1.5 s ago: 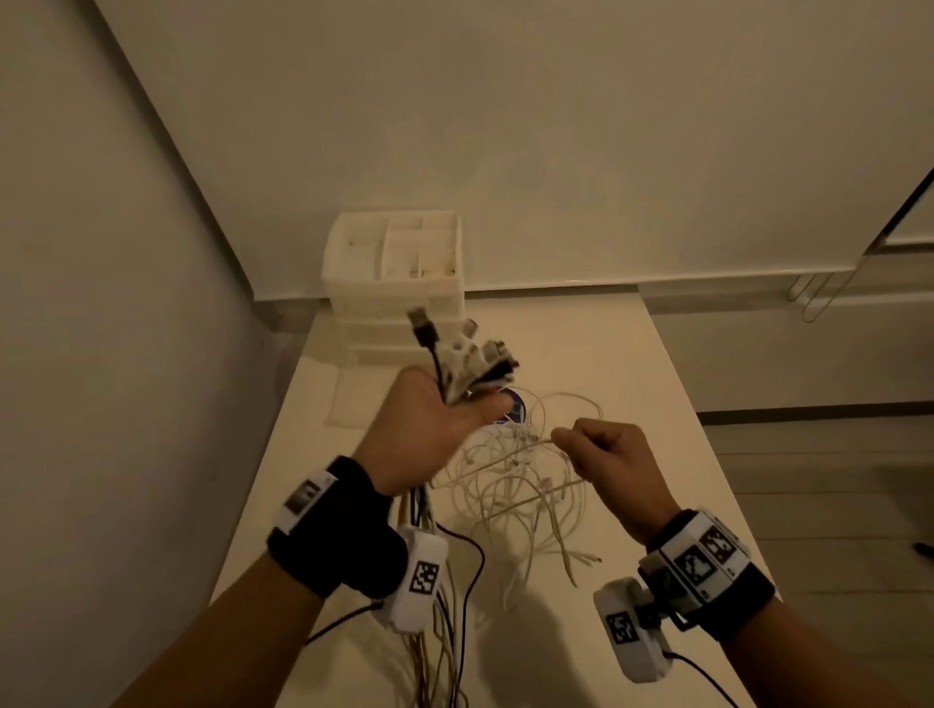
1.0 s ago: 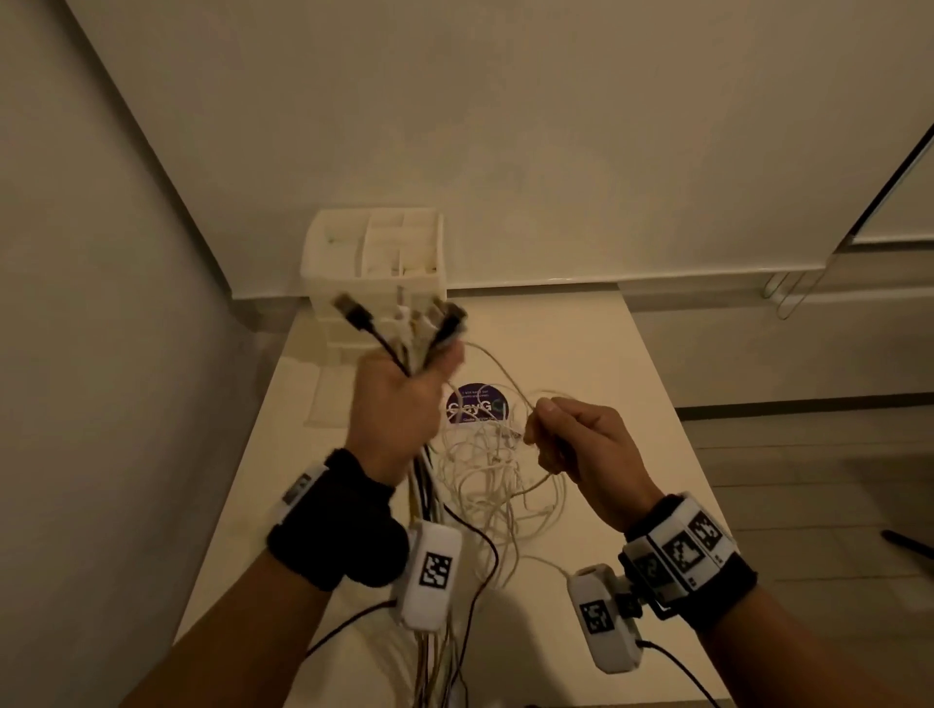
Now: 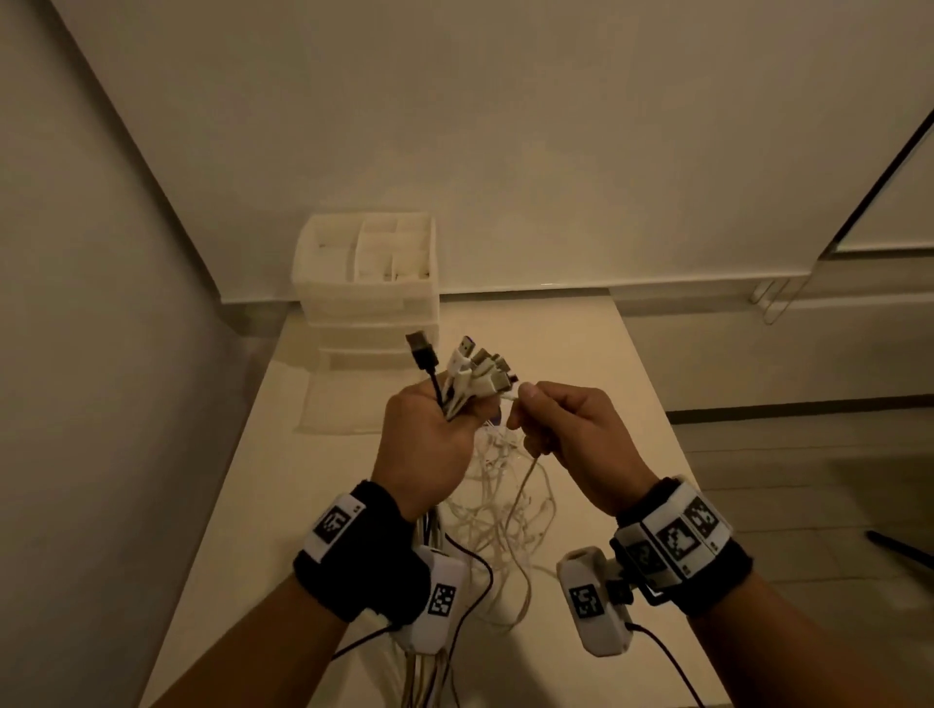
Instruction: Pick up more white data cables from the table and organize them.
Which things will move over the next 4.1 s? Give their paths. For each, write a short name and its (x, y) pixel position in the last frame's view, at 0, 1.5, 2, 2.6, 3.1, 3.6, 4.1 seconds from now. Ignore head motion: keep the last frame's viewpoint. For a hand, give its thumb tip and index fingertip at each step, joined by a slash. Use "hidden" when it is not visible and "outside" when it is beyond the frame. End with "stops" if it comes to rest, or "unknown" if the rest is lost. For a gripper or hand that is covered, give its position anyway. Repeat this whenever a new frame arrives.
bundle of data cables: (429, 518) (389, 524) (303, 538) (339, 601) (349, 648) (364, 666) (409, 655)
white data cable: (528, 464) (509, 408) hidden hidden hidden hidden hidden
left hand: (493, 390)/(502, 381) (442, 397)/(444, 384) (304, 414)/(299, 434) (359, 458)/(343, 501) (377, 543)/(370, 534) (385, 501)/(407, 533) (436, 543)/(451, 524)
right hand: (527, 384)/(516, 428) (522, 417)/(515, 430) unknown

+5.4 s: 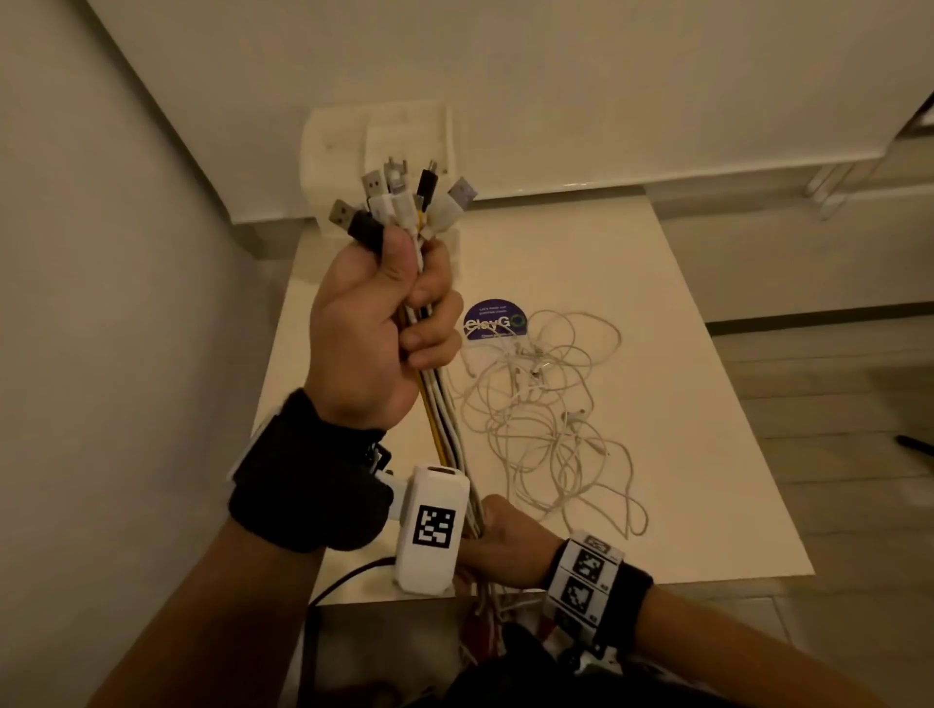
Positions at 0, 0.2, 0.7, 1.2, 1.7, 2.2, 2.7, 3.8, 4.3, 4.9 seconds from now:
bundle of data cables: (436, 397) (439, 409) (430, 459) (430, 454) (460, 389) (489, 377) (409, 333) (398, 351) (399, 396) (440, 389)
white data cable: hidden hidden (570, 490) (562, 443) (586, 385) (532, 374) (514, 341) (522, 296) (565, 325) (542, 285)
left hand: (401, 224)/(442, 250) (412, 243)/(441, 268) (393, 311)/(419, 330) (389, 312)/(423, 325) (430, 224)/(456, 279) (524, 211)/(523, 225) (317, 154)/(378, 201) (406, 191)/(408, 232) (434, 232)/(429, 230) (494, 250)/(504, 243)
right hand: (429, 539)/(462, 571) (427, 541)/(479, 559) (597, 537)/(576, 517) (586, 461)/(597, 466) (600, 217)/(591, 251) (501, 270)/(520, 264) (557, 366)/(539, 389) (579, 333)/(572, 374) (584, 318)/(624, 339) (560, 291)/(559, 327)

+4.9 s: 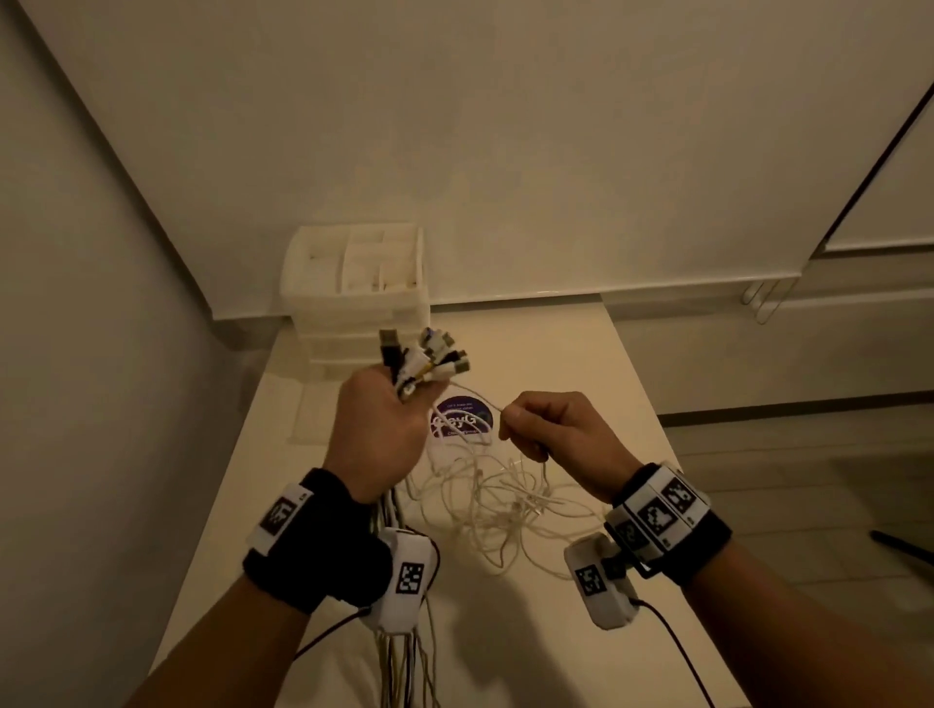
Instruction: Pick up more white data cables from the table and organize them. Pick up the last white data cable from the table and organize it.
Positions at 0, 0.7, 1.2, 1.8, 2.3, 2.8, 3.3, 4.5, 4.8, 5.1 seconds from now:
bundle of data cables: (388, 507) (294, 487) (260, 527) (327, 580) (344, 568) (359, 521) (389, 550) (447, 504) (426, 501) (431, 494)
white data cable: (489, 404) (423, 343) hidden hidden hidden hidden hidden hidden hidden hidden
white data cable: hidden hidden hidden hidden hidden hidden hidden (564, 481) (546, 481) (540, 478)
left hand: (445, 373)/(452, 369) (277, 333)/(278, 366) (297, 375)/(292, 405) (342, 416)/(343, 451) (298, 412)/(308, 467) (249, 343)/(292, 373) (339, 392)/(362, 415) (421, 359)/(429, 393) (404, 349)/(417, 396) (454, 361)/(441, 374)
right hand: (506, 409)/(507, 442) (552, 373)/(558, 402) (663, 674)/(648, 670) (409, 656)/(426, 545) (332, 660)/(379, 702) (398, 693)/outside outside/(484, 672) (616, 451)/(571, 423) (554, 424)/(534, 425) (515, 373)/(497, 393)

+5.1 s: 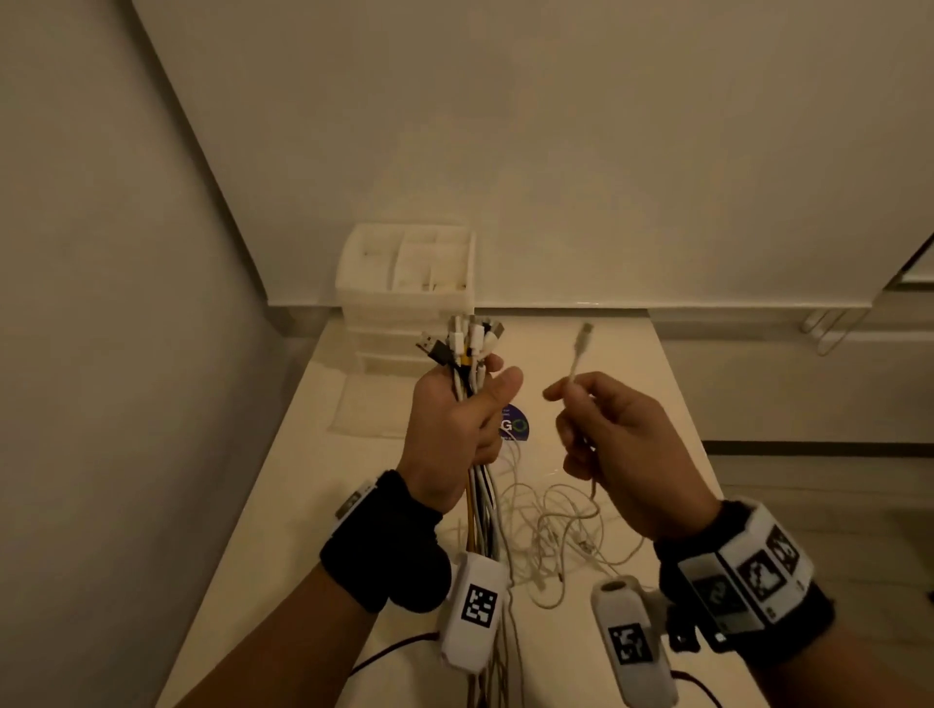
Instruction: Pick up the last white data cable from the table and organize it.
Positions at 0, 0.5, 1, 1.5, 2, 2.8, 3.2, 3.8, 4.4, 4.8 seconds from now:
bundle of data cables: (480, 499) (485, 502) (476, 490) (492, 507) (496, 528) (483, 519) (400, 452) (463, 536) (343, 443) (331, 500)
white data cable: (591, 496) (530, 490) (526, 470) (523, 495) (552, 515) (546, 498) (510, 492) (575, 507) (464, 384) (462, 376)
left hand: (514, 368)/(499, 381) (486, 343)/(494, 400) (479, 357)/(500, 356) (499, 362)/(516, 381) (510, 382)/(538, 396) (491, 377)/(497, 418) (407, 296)/(393, 343) (574, 440)/(571, 442) (316, 284)/(311, 321) (342, 343)/(357, 362)
right hand: (573, 386)/(552, 404) (509, 437)/(524, 438) (529, 483)/(524, 506) (523, 501)/(519, 522) (536, 412)/(528, 418) (538, 418)/(529, 437) (559, 540)/(569, 576) (564, 430)/(561, 462) (572, 456)/(581, 492) (618, 551)/(614, 578)

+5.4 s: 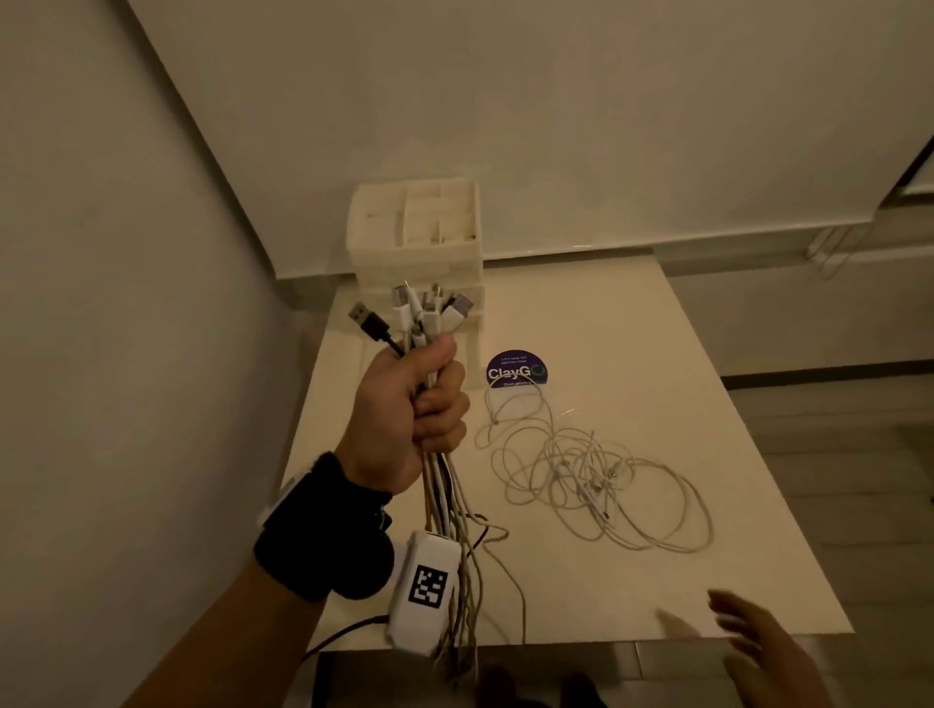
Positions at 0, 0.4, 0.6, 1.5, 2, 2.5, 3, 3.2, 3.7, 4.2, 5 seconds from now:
bundle of data cables: (441, 482) (472, 506) (455, 502) (454, 461) (438, 443) (405, 453) (427, 439) (473, 421) (552, 472) (505, 446) (506, 489)
white data cable: hidden hidden hidden (521, 422) (516, 401) (509, 425) (539, 369) (545, 342) (620, 454) (591, 444) (579, 428)
left hand: (447, 337)/(426, 370) (490, 367)/(452, 405) (446, 339)/(412, 379) (402, 321)/(433, 332) (393, 330)/(409, 351) (362, 355)/(372, 383) (391, 331)/(396, 355) (448, 316)/(461, 327) (585, 312)/(575, 359) (458, 283)/(489, 321) (583, 380)/(576, 365)
right hand: (706, 630)/(687, 572) (417, 545)/(453, 570) (447, 589)/(478, 620) (476, 591)/(515, 616) (532, 375)/(516, 380) (499, 389)/(486, 387) (534, 333)/(543, 336) (571, 291)/(564, 303) (557, 379)/(547, 391) (573, 459)/(564, 476) (588, 368)/(606, 395)

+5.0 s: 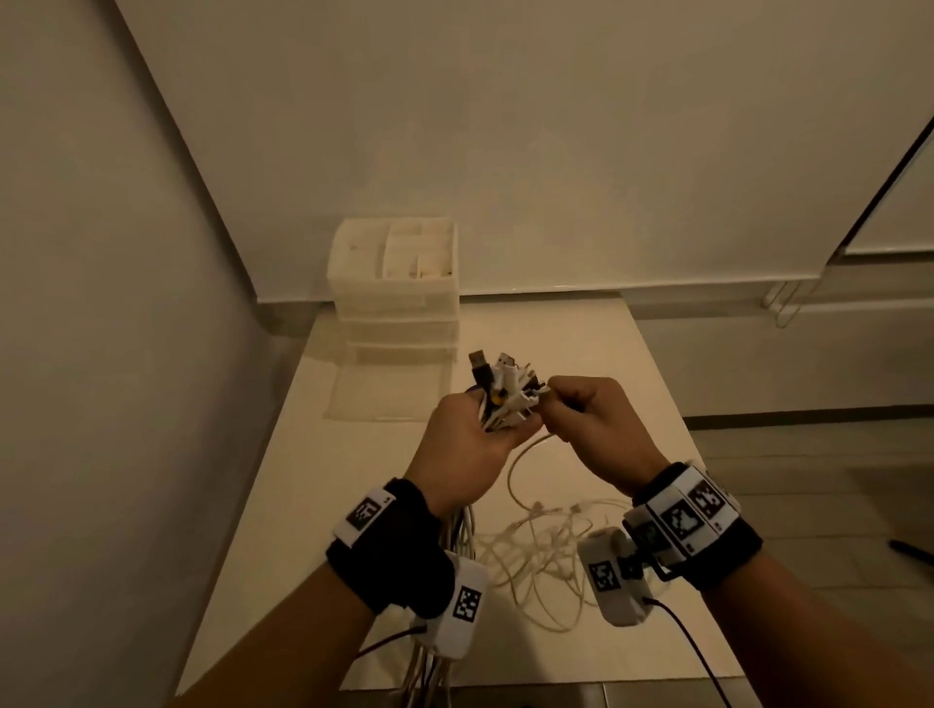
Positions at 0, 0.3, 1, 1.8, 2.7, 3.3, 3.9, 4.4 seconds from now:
bundle of data cables: (458, 523) (454, 495) (381, 454) (407, 432) (417, 470) (435, 430) (386, 427) (388, 466)
white data cable: (514, 464) (523, 445) (539, 382) (524, 355) (535, 333) (530, 317) (495, 257) (529, 269)
left hand: (535, 418)/(530, 404) (508, 376)/(511, 391) (376, 300)/(364, 313) (395, 278)/(394, 313) (488, 334)/(473, 333) (462, 291)/(462, 309) (382, 278)/(385, 308) (406, 332)/(406, 363)
right hand: (541, 408)/(555, 433) (528, 399)/(524, 421) (551, 385)/(589, 404) (537, 384)/(536, 405) (565, 344)/(582, 371) (534, 362)/(542, 393) (534, 377)/(526, 394) (614, 338)/(592, 342)

